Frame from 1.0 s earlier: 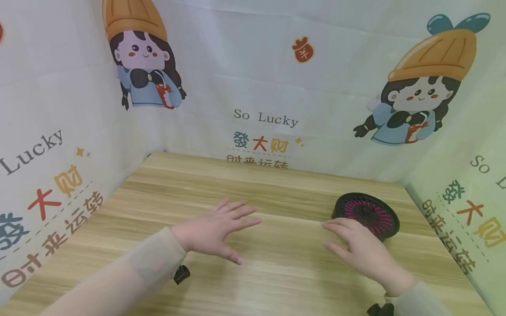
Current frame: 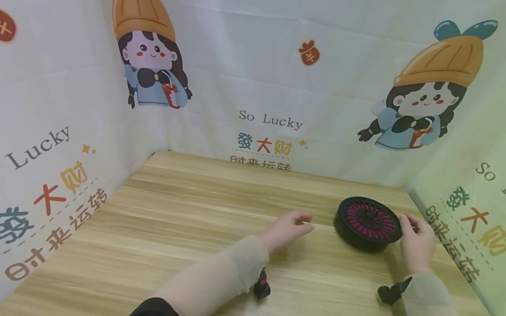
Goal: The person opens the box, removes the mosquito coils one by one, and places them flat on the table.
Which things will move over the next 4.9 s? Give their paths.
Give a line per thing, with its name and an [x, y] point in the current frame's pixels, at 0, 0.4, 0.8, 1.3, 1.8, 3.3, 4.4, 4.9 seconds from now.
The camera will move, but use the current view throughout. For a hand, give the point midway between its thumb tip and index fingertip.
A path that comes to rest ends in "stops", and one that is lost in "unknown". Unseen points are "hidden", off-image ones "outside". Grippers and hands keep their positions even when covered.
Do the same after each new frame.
round black box base: [366, 227] [367, 226] [360, 225] [337, 222] [314, 217] [267, 219] [266, 223] [267, 224]
black slotted lid: [369, 219] [369, 219] [362, 218] [338, 214] [316, 209] [268, 210] [265, 215] [266, 216]
left hand: [304, 216] [319, 215] [317, 213] [302, 203] [281, 197] [239, 200] [245, 194] [263, 204]
right hand: [385, 210] [384, 214] [373, 216] [351, 213] [329, 208] [286, 207] [284, 211] [285, 211]

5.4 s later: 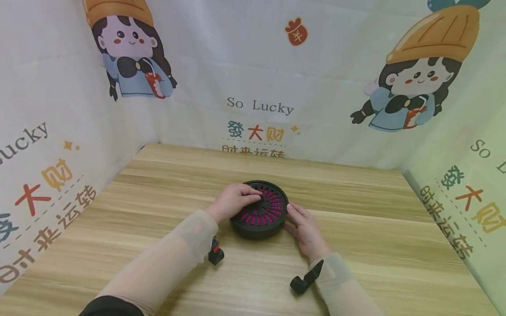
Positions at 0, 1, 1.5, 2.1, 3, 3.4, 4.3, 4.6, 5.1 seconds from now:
black slotted lid: [259, 205] [239, 190] [211, 183] [198, 189] [195, 196] stops
left hand: [255, 194] [235, 179] [210, 173] [197, 179] [194, 186] [193, 185] [220, 186] [229, 197] [231, 202]

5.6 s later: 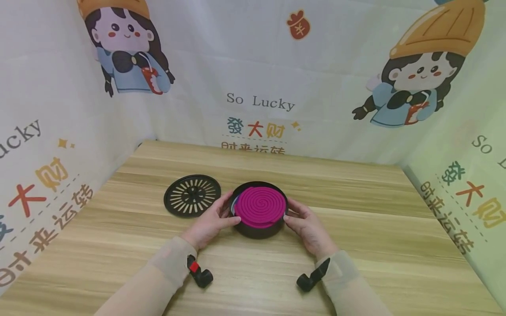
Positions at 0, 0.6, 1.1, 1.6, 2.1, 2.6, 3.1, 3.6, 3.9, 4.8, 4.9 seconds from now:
right hand: [277, 205] [279, 195] [266, 188] [266, 189] [267, 186] [267, 186] [267, 189] stops

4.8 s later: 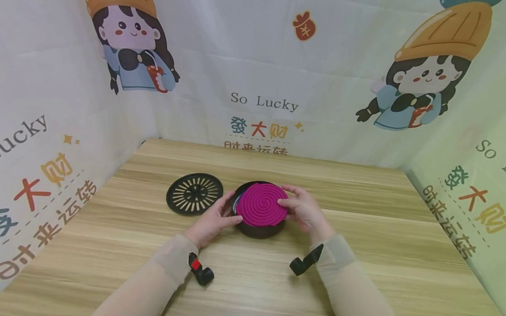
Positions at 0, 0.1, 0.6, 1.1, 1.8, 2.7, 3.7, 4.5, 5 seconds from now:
magenta mosquito coil: [263, 205] [263, 205] [263, 205] [264, 204] [282, 191] [307, 177] [307, 184] [304, 184] [303, 185]
right hand: [272, 191] [271, 192] [271, 193] [273, 193] [289, 185] [310, 177] [307, 181] [302, 182] [305, 185]

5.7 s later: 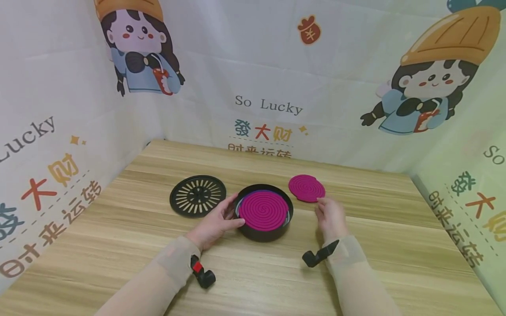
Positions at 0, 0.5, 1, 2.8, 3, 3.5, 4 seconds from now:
right hand: [309, 195] [298, 192] [282, 190] [271, 191] stops

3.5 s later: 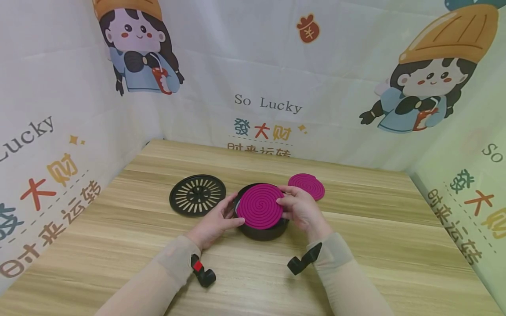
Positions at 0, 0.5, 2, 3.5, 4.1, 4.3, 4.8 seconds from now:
magenta mosquito coil: [261, 206] [261, 206] [276, 197] [316, 189] [326, 189] [329, 189] [337, 189]
right hand: [270, 191] [270, 192] [286, 187] [320, 185] [330, 188] [333, 189] [340, 191]

